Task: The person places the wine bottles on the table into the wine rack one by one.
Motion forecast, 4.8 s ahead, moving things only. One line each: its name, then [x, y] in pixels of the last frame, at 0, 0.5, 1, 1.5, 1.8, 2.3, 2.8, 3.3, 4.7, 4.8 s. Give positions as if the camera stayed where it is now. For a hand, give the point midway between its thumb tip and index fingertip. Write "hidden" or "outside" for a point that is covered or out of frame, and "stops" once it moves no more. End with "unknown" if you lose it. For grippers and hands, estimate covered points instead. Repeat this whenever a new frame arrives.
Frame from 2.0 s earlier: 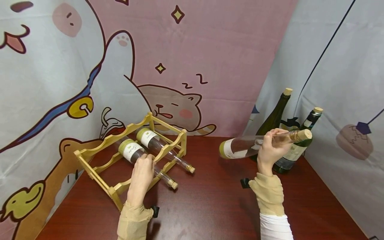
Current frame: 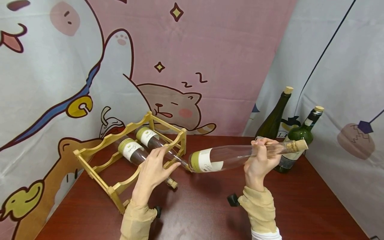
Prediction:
clear wine bottle with white and gold label: [239, 156] [231, 157] [228, 159] [226, 160] [225, 160] [225, 160] [225, 160] [223, 156] [214, 153] [214, 153]
left hand: [176, 156] [192, 163] [201, 168] [202, 169] [202, 168] [200, 169] [199, 170] [196, 167] [187, 164] [187, 164]
right hand: [266, 142] [260, 143] [256, 144] [255, 144] [254, 145] [253, 145] [252, 144] [248, 140] [240, 160] [239, 160]

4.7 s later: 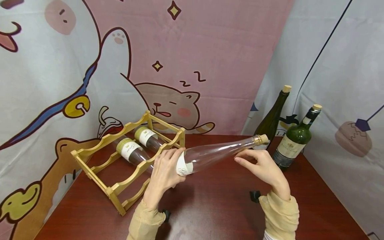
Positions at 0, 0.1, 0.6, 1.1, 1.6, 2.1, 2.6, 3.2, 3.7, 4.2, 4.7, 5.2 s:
clear wine bottle with white and gold label: [213, 153] [213, 153] [212, 156] [210, 161] [211, 165] [210, 167] [210, 167] [210, 167] [209, 170] [202, 177] [192, 183] [184, 186]
left hand: [186, 164] [185, 163] [185, 164] [187, 165] [188, 165] [188, 165] [187, 165] [190, 168] [188, 166] [155, 157] [147, 164] [144, 165]
right hand: [239, 159] [238, 159] [232, 156] [231, 162] [233, 170] [235, 175] [236, 174] [237, 174] [236, 176] [229, 180] [220, 184] [212, 188]

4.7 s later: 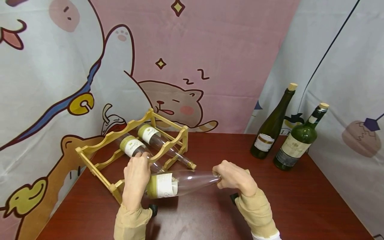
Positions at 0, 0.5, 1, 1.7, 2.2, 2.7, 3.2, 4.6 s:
clear wine bottle with white and gold label: [195, 181] [187, 184] [181, 186] [175, 188] [165, 190] [153, 190] [147, 190] [133, 179]
right hand: [223, 183] [215, 187] [211, 189] [204, 194] [194, 199] [183, 204] [175, 205] [157, 199]

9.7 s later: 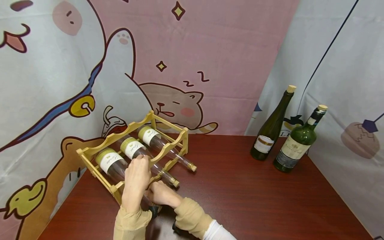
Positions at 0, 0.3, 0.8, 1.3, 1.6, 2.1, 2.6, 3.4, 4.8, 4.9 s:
right hand: [150, 196] [150, 197] [152, 194] [172, 171] [193, 151] [227, 133] [264, 120] [289, 103] [280, 104] [281, 104]

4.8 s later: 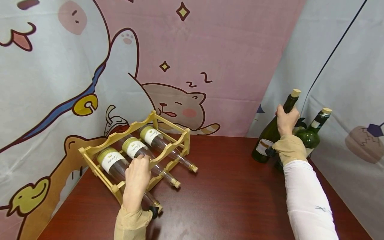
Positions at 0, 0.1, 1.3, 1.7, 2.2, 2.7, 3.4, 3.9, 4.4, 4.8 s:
slender dark green wine bottle: [274, 128] [275, 128] [274, 135] [276, 137] [275, 138] [274, 140] [275, 139] [275, 142] [271, 147] [266, 150]
right hand: [284, 106] [284, 107] [285, 114] [289, 115] [289, 118] [290, 120] [297, 122] [302, 129] [304, 136] [304, 141]

